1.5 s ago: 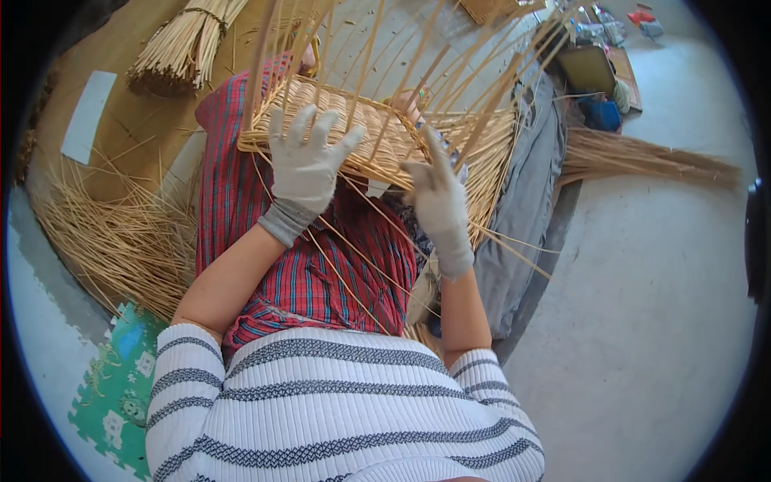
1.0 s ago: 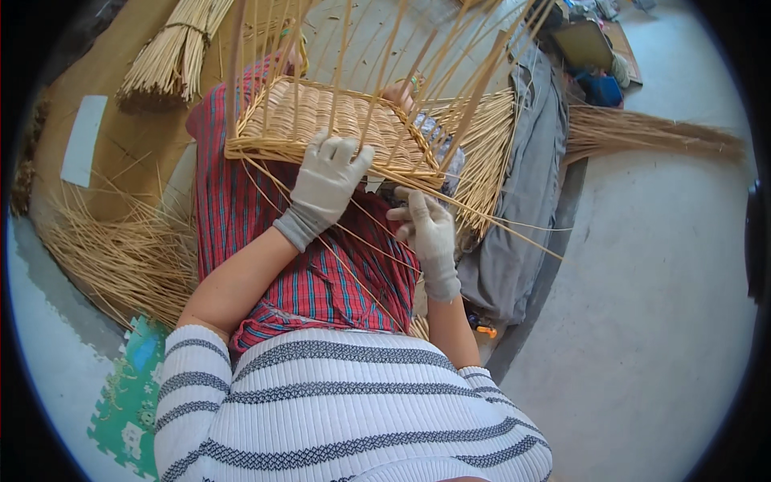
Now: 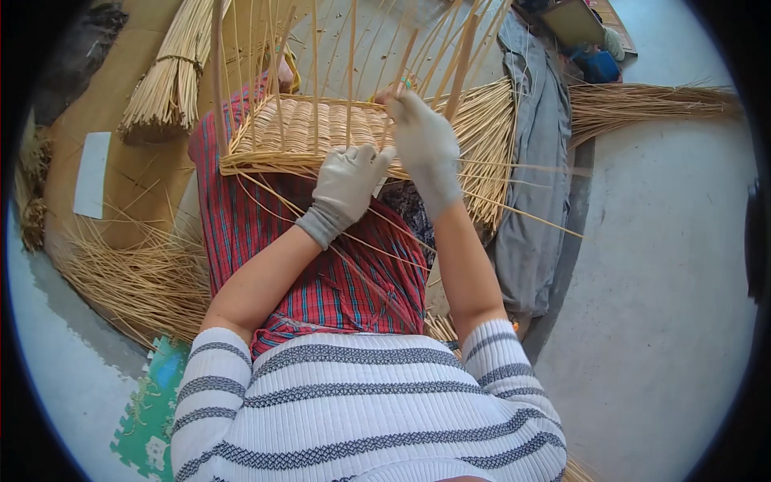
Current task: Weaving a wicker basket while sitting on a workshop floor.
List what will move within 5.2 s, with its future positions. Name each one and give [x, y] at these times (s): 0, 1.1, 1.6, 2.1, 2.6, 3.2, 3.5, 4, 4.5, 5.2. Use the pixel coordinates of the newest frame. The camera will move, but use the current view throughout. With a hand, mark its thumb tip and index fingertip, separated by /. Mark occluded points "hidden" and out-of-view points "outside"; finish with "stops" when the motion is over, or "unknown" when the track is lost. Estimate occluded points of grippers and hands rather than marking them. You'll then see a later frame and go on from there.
unfinished wicker basket: [316, 135] [329, 135] [330, 135] [333, 135] [341, 131] [350, 133] [348, 128] [305, 165] [338, 134] [338, 138]
left hand: [372, 176]/[394, 152] [373, 179]/[391, 152] [394, 181]/[406, 164] [400, 177]/[404, 161] [390, 189]/[414, 166] [415, 197]/[416, 176] [418, 192]/[418, 171] [378, 251]/[367, 220] [259, 170]/[257, 152] [267, 167]/[258, 161]
right hand: [394, 108]/[396, 106] [434, 144]/[446, 116] [395, 125]/[415, 111] [451, 173]/[443, 171] [450, 88]/[503, 56] [435, 205]/[426, 189] [412, 164]/[433, 103] [413, 177]/[411, 148] [376, 191]/[392, 176] [255, 64]/[268, 28]

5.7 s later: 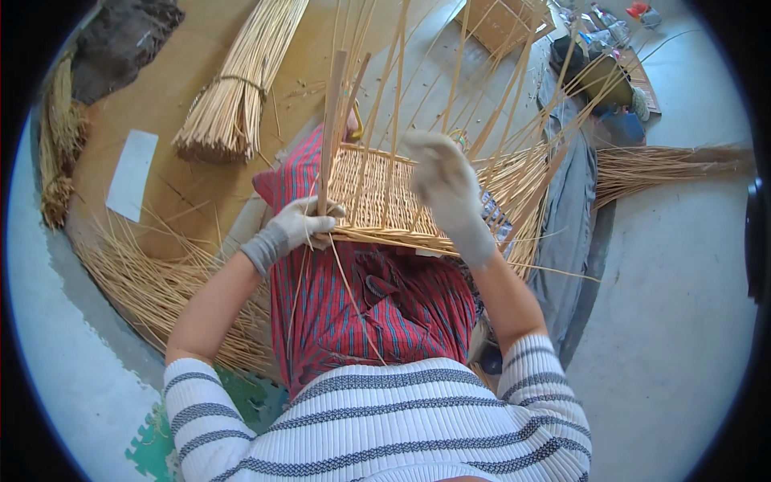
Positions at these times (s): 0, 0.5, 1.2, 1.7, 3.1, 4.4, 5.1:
left hand: [335, 221]/[339, 214] [337, 221]/[339, 215] [340, 215]/[341, 211] [337, 211]/[336, 210] [350, 210]/[331, 211] [388, 229]/[393, 218] [327, 123]/[337, 146]
right hand: [418, 159]/[411, 159] [392, 258]/[385, 249] [395, 202]/[400, 187] [399, 203]/[406, 171] [422, 232]/[433, 208] [436, 244]/[445, 222] [397, 246]/[404, 220]

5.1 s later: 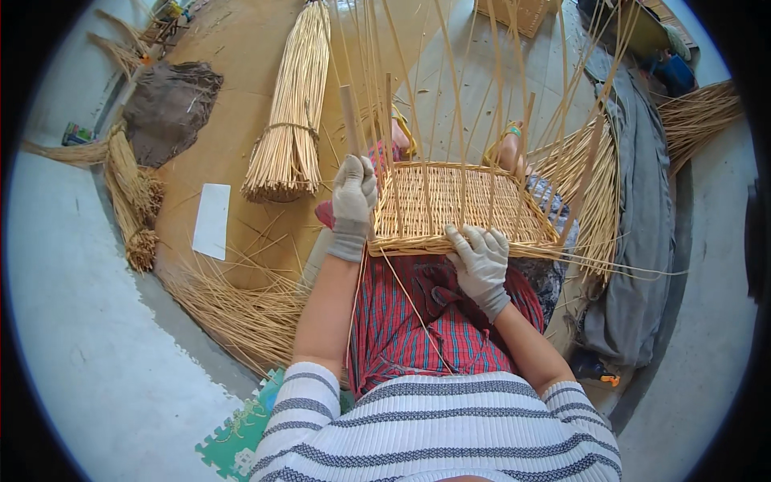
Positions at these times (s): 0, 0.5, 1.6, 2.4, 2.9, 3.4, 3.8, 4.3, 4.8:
orange-handled pruning shears: hidden hidden hidden [534, 273] [540, 290] [518, 258] [491, 251] [472, 248] [473, 257]
small bunch of wicker strands: [566, 258] [568, 264] [559, 262] [559, 262] [559, 262] [506, 348] [514, 349] [505, 362] [538, 333]
left hand: [352, 156]/[369, 174] [347, 161]/[370, 179] [363, 188]/[359, 177] [429, 240]/[436, 213] [516, 260]/[523, 230] [503, 315]/[532, 300] [503, 317]/[530, 304] [496, 338]/[528, 319] [522, 321]/[543, 310]
right hand: [452, 256]/[452, 230] [453, 258]/[453, 232] [501, 271]/[515, 250] [515, 289]/[531, 276] [531, 287]/[540, 283] [520, 275]/[544, 239] [490, 266]/[511, 239] [472, 266]/[491, 234] [481, 260]/[490, 249]

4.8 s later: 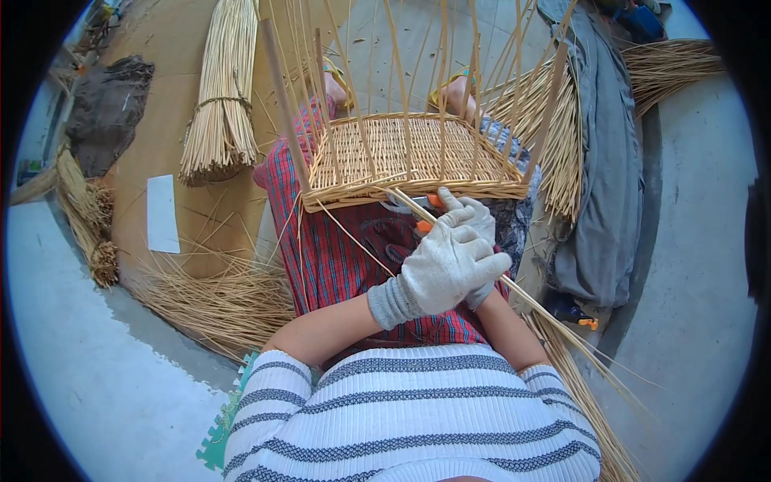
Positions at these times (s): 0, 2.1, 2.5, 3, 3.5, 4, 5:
unfinished wicker basket: [410, 157] [410, 157] [410, 157] [371, 129] [412, 179] [399, 154] [400, 152]
orange-handled pruning shears: [422, 210] [411, 245] [506, 206] [519, 208] [558, 206] [511, 189] [505, 175]
left hand: [484, 279]/[506, 266] [199, 320]/[192, 323] [425, 230]/[450, 215] [460, 101]/[462, 88] [374, 291]/[392, 258] [307, 196]/[286, 169] [416, 267]/[412, 259]
right hand: [431, 212]/[441, 200] [417, 271]/[410, 229] [494, 212]/[491, 206] [506, 207]/[502, 198] [553, 198]/[544, 184] [495, 182]/[492, 183] [480, 178]/[493, 166]

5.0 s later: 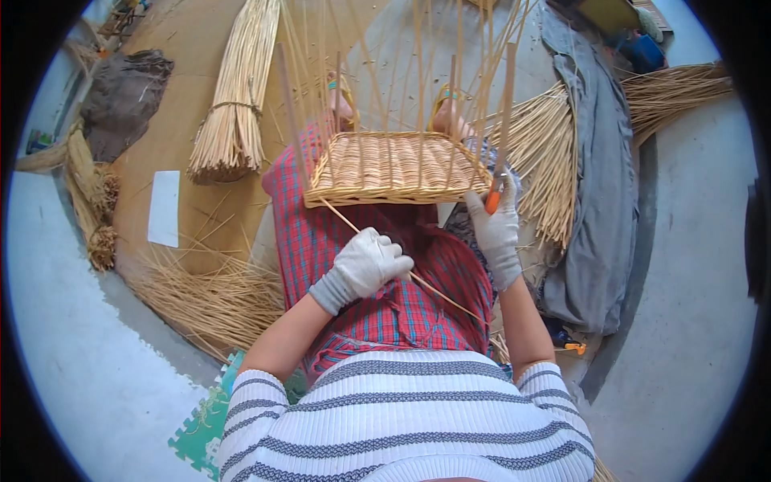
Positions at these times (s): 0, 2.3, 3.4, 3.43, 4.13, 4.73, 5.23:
unfinished wicker basket: [398, 166] [386, 178] [380, 198] [383, 194] [392, 178] stops
orange-handled pruning shears: [495, 193] [522, 223] [544, 226] [543, 226] [504, 176] [379, 198] [354, 209]
pair of wicker strands: hidden hidden [438, 320] [438, 320] [418, 303] [400, 287] [374, 290]
left hand: [403, 274]/[399, 266] [443, 219]/[454, 189] [291, 228]/[308, 229] [290, 221]/[307, 220] [408, 224]/[417, 202] [385, 290]/[407, 275] [343, 292]/[369, 267]
right hand: [471, 194]/[485, 184] [532, 207]/[522, 207] [542, 208]/[527, 212] [541, 211]/[526, 215] [487, 162]/[499, 162] [387, 220]/[399, 177] [358, 230]/[373, 197]

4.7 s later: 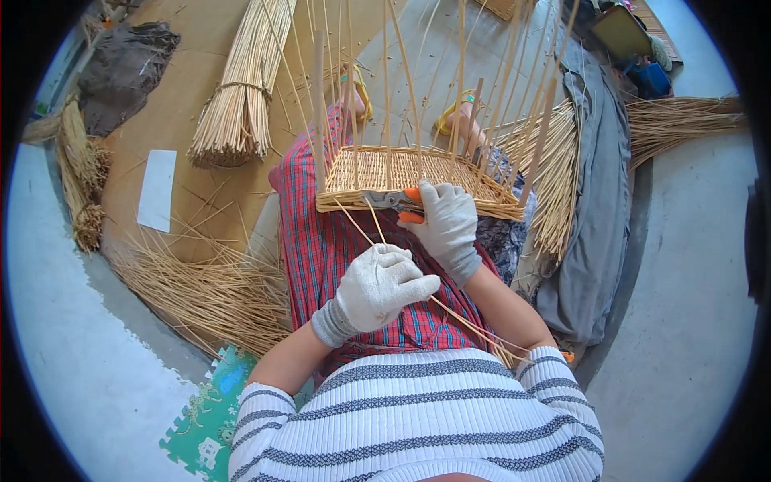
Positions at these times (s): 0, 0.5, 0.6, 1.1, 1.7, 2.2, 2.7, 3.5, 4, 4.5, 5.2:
unfinished wicker basket: [416, 178] [416, 178] [416, 178] [416, 178] [405, 178] [464, 225] [423, 181] [424, 171] [423, 175] [418, 170] [418, 170]
orange-handled pruning shears: [400, 201] [376, 211] [373, 207] [480, 224] [521, 239] [586, 250] [545, 227] [541, 224] [526, 227] [453, 225] [406, 217]
pair of wicker strands: [428, 295] [407, 299] [407, 298] hidden hidden hidden hidden hidden hidden hidden hidden
single wicker strand: hidden hidden hidden hidden hidden [462, 235] [462, 235] [462, 235] [446, 237] [432, 301] [442, 295]
left hand: [413, 297]/[440, 284] [373, 299]/[408, 276] [373, 300]/[407, 276] [189, 270]/[176, 262] [517, 202]/[517, 178] [476, 247]/[489, 231] [333, 209]/[354, 202] [355, 205]/[336, 175] [411, 248]/[405, 232] [404, 300]/[411, 294] [412, 297]/[416, 292]
right hand: [405, 223]/[424, 182] [377, 232]/[397, 200] [375, 233]/[395, 202] [467, 239]/[488, 216] [507, 235]/[521, 230] [574, 237]/[578, 231] [528, 220]/[530, 214] [546, 219]/[531, 215] [556, 238]/[521, 202] [440, 242]/[441, 240] [405, 241]/[432, 217]

